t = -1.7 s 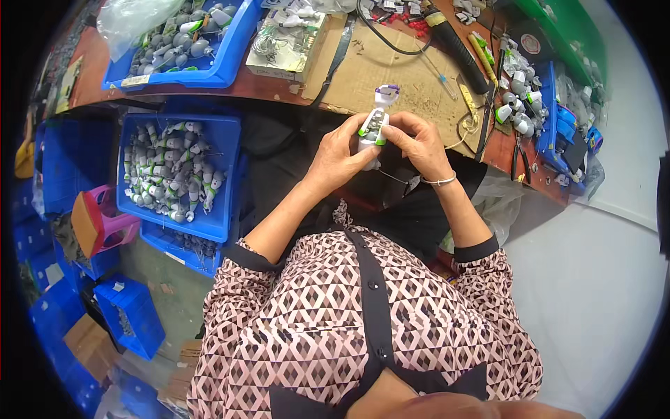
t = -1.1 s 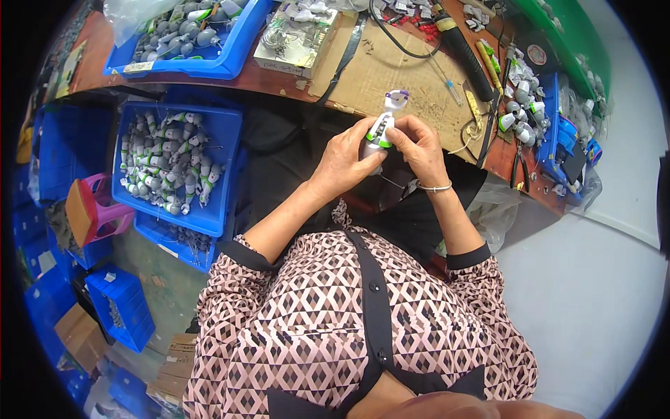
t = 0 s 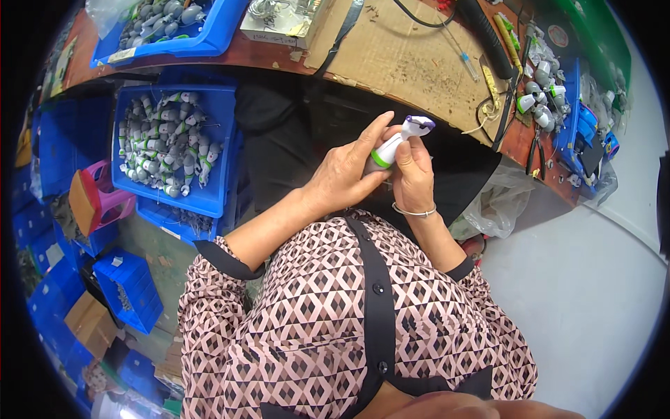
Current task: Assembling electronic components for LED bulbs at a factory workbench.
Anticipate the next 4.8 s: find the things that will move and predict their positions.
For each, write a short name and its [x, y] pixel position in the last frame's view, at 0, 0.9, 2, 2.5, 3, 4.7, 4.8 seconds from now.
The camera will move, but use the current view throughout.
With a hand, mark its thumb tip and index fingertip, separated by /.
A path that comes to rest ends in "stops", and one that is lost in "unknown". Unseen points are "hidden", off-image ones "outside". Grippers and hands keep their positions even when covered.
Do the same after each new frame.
grey and white jointed plastic assembly with purple tip and cord: [389, 150] [362, 188] [360, 198] [350, 172] [348, 162] [388, 99] [386, 98]
white plastic half shell with green stripe: [388, 153] [359, 188] [355, 199] [347, 172] [347, 159] [388, 98] [386, 97]
left hand: [384, 174]/[388, 112] [364, 195]/[357, 186] [354, 203]/[350, 196] [355, 178]/[349, 187] [355, 162]/[353, 172] [389, 123]/[383, 88] [388, 122]/[381, 89]
right hand: [404, 143]/[385, 133] [373, 185]/[375, 186] [375, 199]/[373, 191] [371, 170]/[369, 167] [363, 150]/[368, 150] [381, 104]/[395, 86] [379, 103]/[394, 86]

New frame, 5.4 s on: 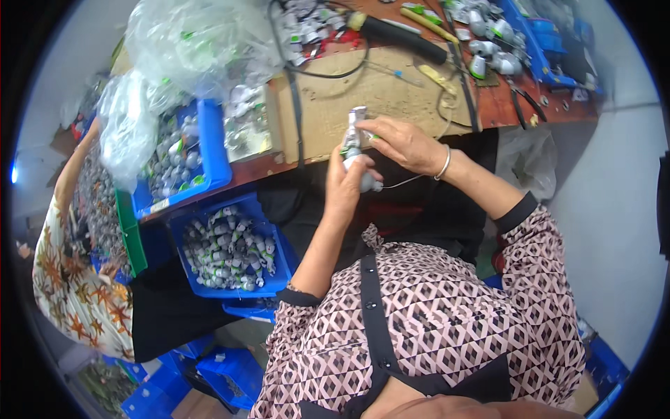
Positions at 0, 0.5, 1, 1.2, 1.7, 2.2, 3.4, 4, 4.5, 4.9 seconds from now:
grey and white jointed plastic assembly with purple tip and cord: [354, 149] [329, 153] [326, 135] [336, 130] [354, 137] [347, 134] [313, 170] [330, 167] [346, 170] [369, 204]
white plastic half shell with green stripe: hidden hidden hidden hidden hidden [229, 20] [374, 113] [341, 165] [350, 170] [368, 205]
left hand: [357, 157]/[354, 146] [339, 159]/[343, 153] [328, 141]/[333, 131] [338, 140]/[339, 129] [360, 141]/[360, 122] [349, 142]/[348, 124] [317, 183]/[320, 163] [345, 180]/[327, 158] [360, 185]/[340, 160] [372, 222]/[368, 192]
right hand: [374, 145]/[359, 124] [516, 163]/[523, 164] [503, 85]/[499, 77] [304, 33]/[289, 32] [204, 30]/[210, 24] [227, 29]/[223, 22] [375, 122]/[373, 110] [341, 163]/[340, 164] [347, 168]/[339, 161] [376, 195]/[373, 176]

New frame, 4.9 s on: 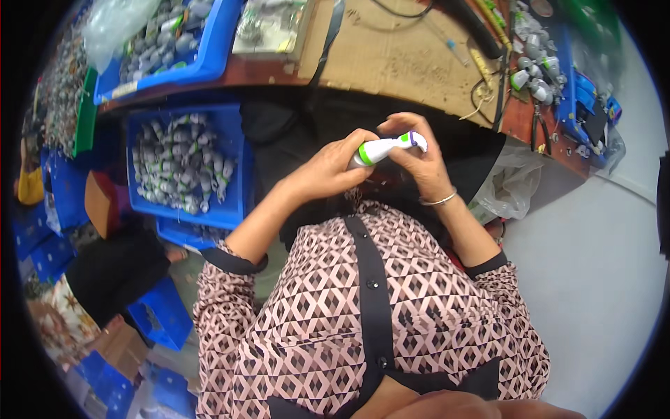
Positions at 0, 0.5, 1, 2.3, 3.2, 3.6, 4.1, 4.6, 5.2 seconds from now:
grey and white jointed plastic assembly with purple tip and cord: [377, 152] [373, 184] [368, 191] [367, 188] [364, 192] [338, 151] [351, 98] [362, 75] [362, 77]
white plastic half shell with green stripe: [375, 152] [371, 185] [366, 191] [367, 188] [364, 192] [342, 143] [351, 90] [362, 75] [360, 74]
left hand: [372, 171]/[378, 139] [376, 189]/[371, 181] [376, 196]/[369, 187] [372, 196]/[364, 190] [368, 195]/[360, 191] [340, 128]/[359, 154] [349, 110]/[360, 98] [368, 101]/[353, 67] [368, 97]/[357, 73]
right hand: [391, 146]/[393, 125] [386, 187]/[390, 178] [387, 194]/[385, 182] [385, 188]/[385, 180] [379, 187]/[381, 187] [357, 103]/[351, 127] [389, 60]/[379, 56] [352, 85]/[364, 65] [362, 83]/[361, 68]

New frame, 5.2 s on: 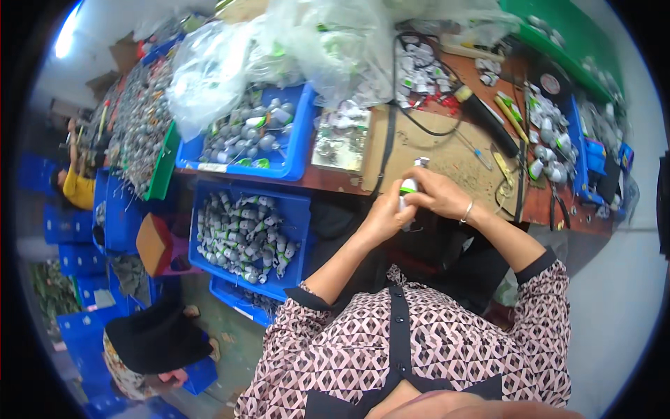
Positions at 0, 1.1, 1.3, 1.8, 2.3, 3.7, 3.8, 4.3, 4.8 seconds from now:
grey and white jointed plastic assembly with purple tip and cord: [409, 189] [399, 134] [411, 139] [412, 140] [426, 150] stops
left hand: [414, 205]/[406, 184] [399, 140]/[409, 132] [409, 144]/[420, 132] [416, 153]/[421, 133] [425, 156]/[434, 140] [425, 153]/[436, 144] [429, 154]/[439, 144] [426, 153]/[435, 138] [423, 155]/[430, 141]
right hand: [410, 195]/[409, 181] [409, 74]/[420, 71] [417, 170]/[427, 152] [420, 179]/[424, 156] [303, 103]/[296, 99] [277, 111]/[281, 107] [286, 90]/[286, 90] [294, 69]/[294, 64] [307, 69]/[296, 59]

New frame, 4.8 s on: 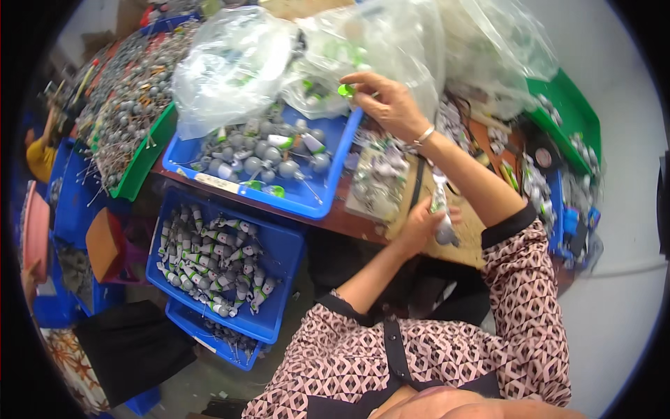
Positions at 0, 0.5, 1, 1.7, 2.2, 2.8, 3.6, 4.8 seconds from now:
grey and white jointed plastic assembly with purple tip and cord: [441, 206] [436, 229] [437, 250] [440, 257] [432, 253] [429, 249] [434, 253] [417, 323]
white plastic half shell with green stripe: [347, 91] [470, 226] [469, 224] [480, 232] [473, 230] [466, 228] [450, 259] [421, 324]
left hand: [442, 209]/[445, 195] [439, 235]/[440, 214] [441, 262]/[441, 236] [447, 272]/[448, 241] [438, 265]/[437, 238] [436, 261]/[432, 237] [439, 271]/[430, 240] [422, 331]/[418, 319]
right hand: [362, 97]/[351, 83] [478, 231]/[474, 222] [464, 224]/[469, 217] [447, 253]/[444, 254] [456, 235]/[458, 229] [461, 226]/[467, 220] [444, 255]/[442, 245] [430, 326]/[433, 315]

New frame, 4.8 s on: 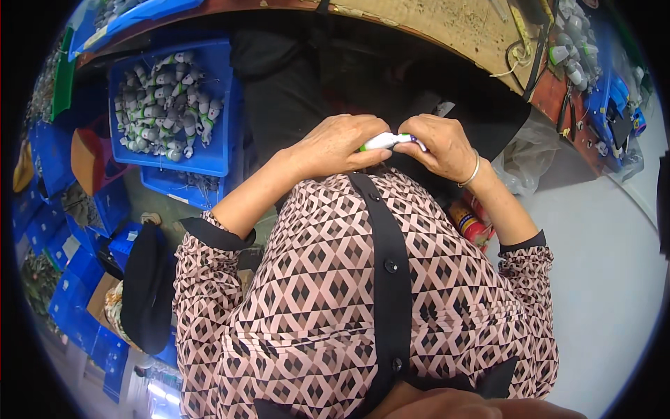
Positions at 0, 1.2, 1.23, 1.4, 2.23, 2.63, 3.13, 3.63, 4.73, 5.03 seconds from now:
grey and white jointed plastic assembly with purple tip and cord: [379, 142] [377, 160] [376, 159] [377, 155] [346, 108] [343, 98] [355, 125] [336, 104] [393, 14] [391, 11]
white plastic half shell with green stripe: [378, 142] [377, 159] [376, 158] [378, 154] [368, 98] [363, 89] [368, 125] [358, 97] [391, 10] [389, 6]
left hand: [384, 156]/[382, 138] [382, 166]/[372, 155] [381, 165]/[372, 154] [375, 161]/[372, 152] [348, 80]/[361, 120] [339, 70]/[358, 104] [362, 132]/[354, 122] [342, 80]/[366, 98] [395, 41]/[380, 5] [393, 32]/[380, 15]
right hand: [398, 151]/[405, 133] [394, 175]/[400, 154] [394, 173]/[399, 153] [394, 164]/[394, 151] [383, 54]/[372, 85] [365, 44]/[361, 70] [377, 122]/[383, 116] [342, 66]/[353, 80] [394, 27]/[395, 6] [393, 18]/outside

